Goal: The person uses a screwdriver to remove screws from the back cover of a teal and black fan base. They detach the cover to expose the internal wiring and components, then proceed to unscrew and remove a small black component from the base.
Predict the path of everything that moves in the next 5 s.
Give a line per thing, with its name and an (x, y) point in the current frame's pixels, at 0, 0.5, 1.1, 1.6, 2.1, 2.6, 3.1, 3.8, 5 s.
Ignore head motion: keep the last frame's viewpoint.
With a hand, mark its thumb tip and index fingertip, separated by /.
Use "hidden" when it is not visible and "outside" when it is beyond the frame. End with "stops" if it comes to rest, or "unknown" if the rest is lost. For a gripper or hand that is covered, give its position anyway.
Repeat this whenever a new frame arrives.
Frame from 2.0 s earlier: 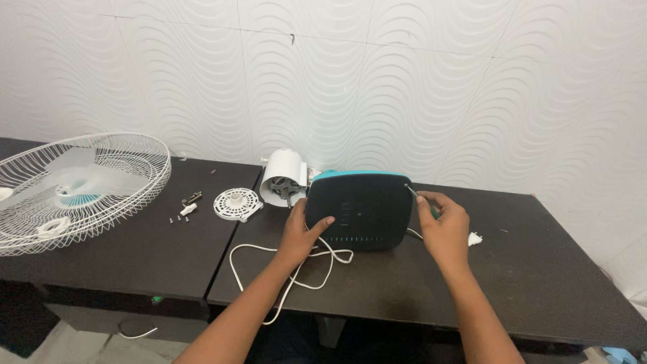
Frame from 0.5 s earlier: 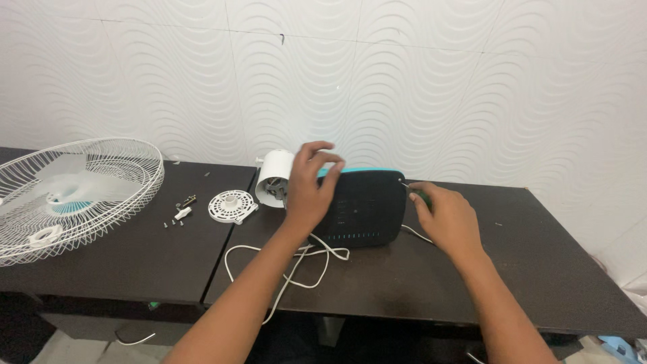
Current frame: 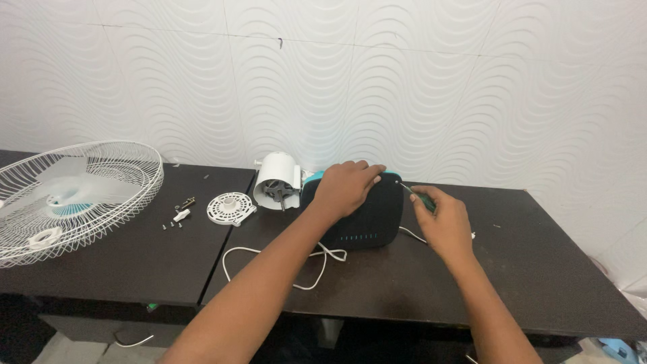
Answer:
green-handled screwdriver: (421, 196) (417, 198) (412, 196) (415, 199) (405, 190) (401, 189) (403, 187) stops
right hand: (414, 199)/(416, 190) (411, 196)/(412, 192) (417, 193)/(407, 195) (411, 190)/(409, 188) (408, 203)/(404, 188) (396, 197)/(403, 192) (406, 194)/(404, 189) (403, 187)/(413, 192) (415, 197)/(407, 186)

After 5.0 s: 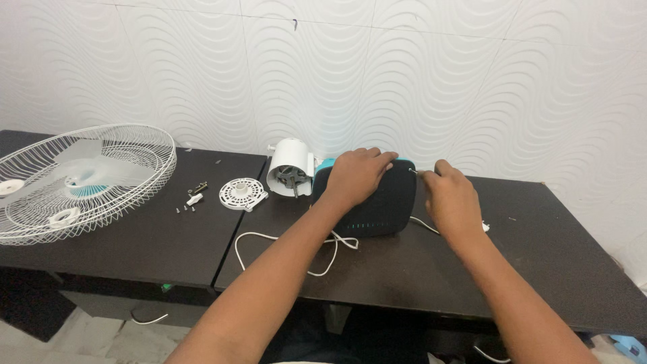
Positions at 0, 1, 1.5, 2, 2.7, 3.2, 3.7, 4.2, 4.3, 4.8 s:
green-handled screwdriver: (423, 175) (424, 181) (426, 176) (423, 180) (438, 187) (435, 187) (434, 187) (429, 182) stops
right hand: (430, 185)/(422, 173) (419, 182)/(422, 178) (419, 177)/(427, 178) (420, 185)/(422, 180) (430, 185)/(432, 174) (426, 183)/(427, 175) (425, 183)/(427, 177) (422, 182)/(423, 177) (424, 185)/(421, 175) (422, 179)/(426, 180)

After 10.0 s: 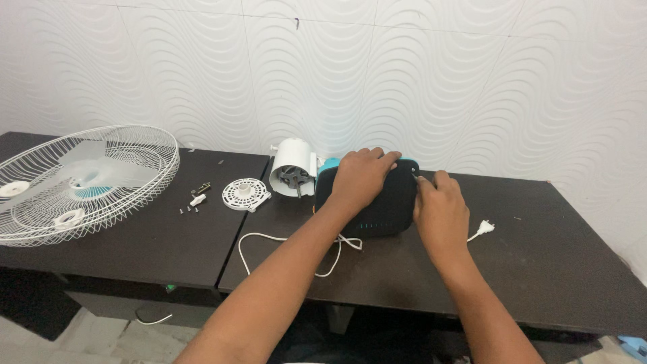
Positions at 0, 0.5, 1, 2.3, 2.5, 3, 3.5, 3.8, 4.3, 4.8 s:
green-handled screwdriver: (419, 180) (449, 167) (431, 164) (430, 164) (429, 163) (424, 193) (338, 215) (302, 221) (294, 232) (294, 233)
small silver screw: (413, 170) (413, 169) (412, 170) (412, 173) (412, 171) (401, 183) (318, 214) (279, 220) hidden hidden
left hand: (395, 167)/(397, 155) (394, 167)/(397, 154) (393, 167)/(397, 154) (395, 168)/(398, 156) (395, 168)/(398, 155) (389, 175)/(395, 157) (311, 216)/(314, 208) (276, 222)/(277, 215) (168, 208)/(167, 200) (177, 223)/(172, 209)
right hand: (419, 187)/(423, 180) (433, 180)/(425, 158) (412, 172)/(417, 172) (413, 174)/(418, 172) (414, 176)/(416, 171) (406, 184)/(407, 180) (322, 217)/(319, 215) (285, 222)/(283, 224) (277, 234)/(279, 234) (277, 233)/(278, 233)

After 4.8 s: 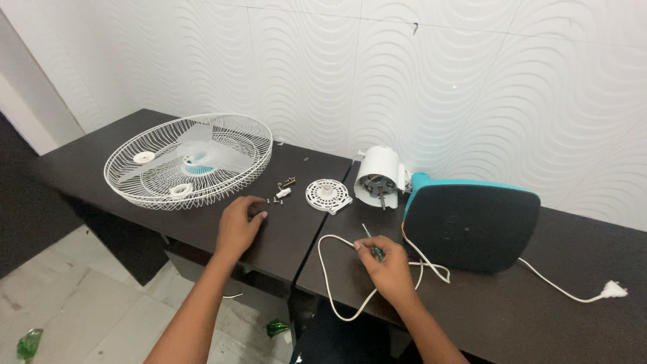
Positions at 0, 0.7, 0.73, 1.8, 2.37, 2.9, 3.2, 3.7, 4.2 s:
left hand: (264, 214)/(262, 200) (276, 210)/(273, 206) (276, 210)/(273, 204) (267, 205)/(266, 194) (267, 205)/(265, 200) (272, 205)/(267, 204) (271, 206)/(270, 199) (267, 209)/(268, 195) (268, 207)/(274, 197)

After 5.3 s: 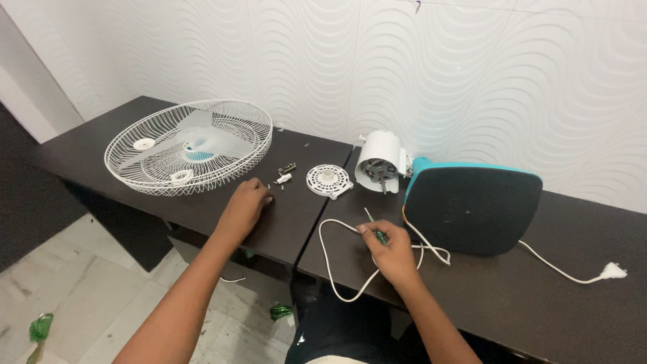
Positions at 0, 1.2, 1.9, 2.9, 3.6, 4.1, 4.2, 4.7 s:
green-handled screwdriver: (378, 233) (380, 235) (399, 226) (556, 247) (548, 244) (534, 245) (531, 246) (538, 233)
teal and black fan base with motor: (471, 207) (471, 207) (471, 207) (477, 211) (477, 207) (486, 208) (488, 208) (505, 210)
left hand: (269, 198)/(269, 195) (265, 192)/(264, 178) (371, 205)/(367, 191) (441, 248)/(423, 168) (439, 254)/(428, 171) (441, 255)/(445, 178) (442, 255)/(450, 183) (460, 261)/(463, 199)
right hand: (361, 229)/(361, 231) (362, 230)/(361, 231) (384, 236)/(381, 229) (520, 231)/(539, 228) (517, 236)/(546, 226) (515, 244)/(539, 232) (516, 246)/(540, 229) (530, 241)/(544, 217)

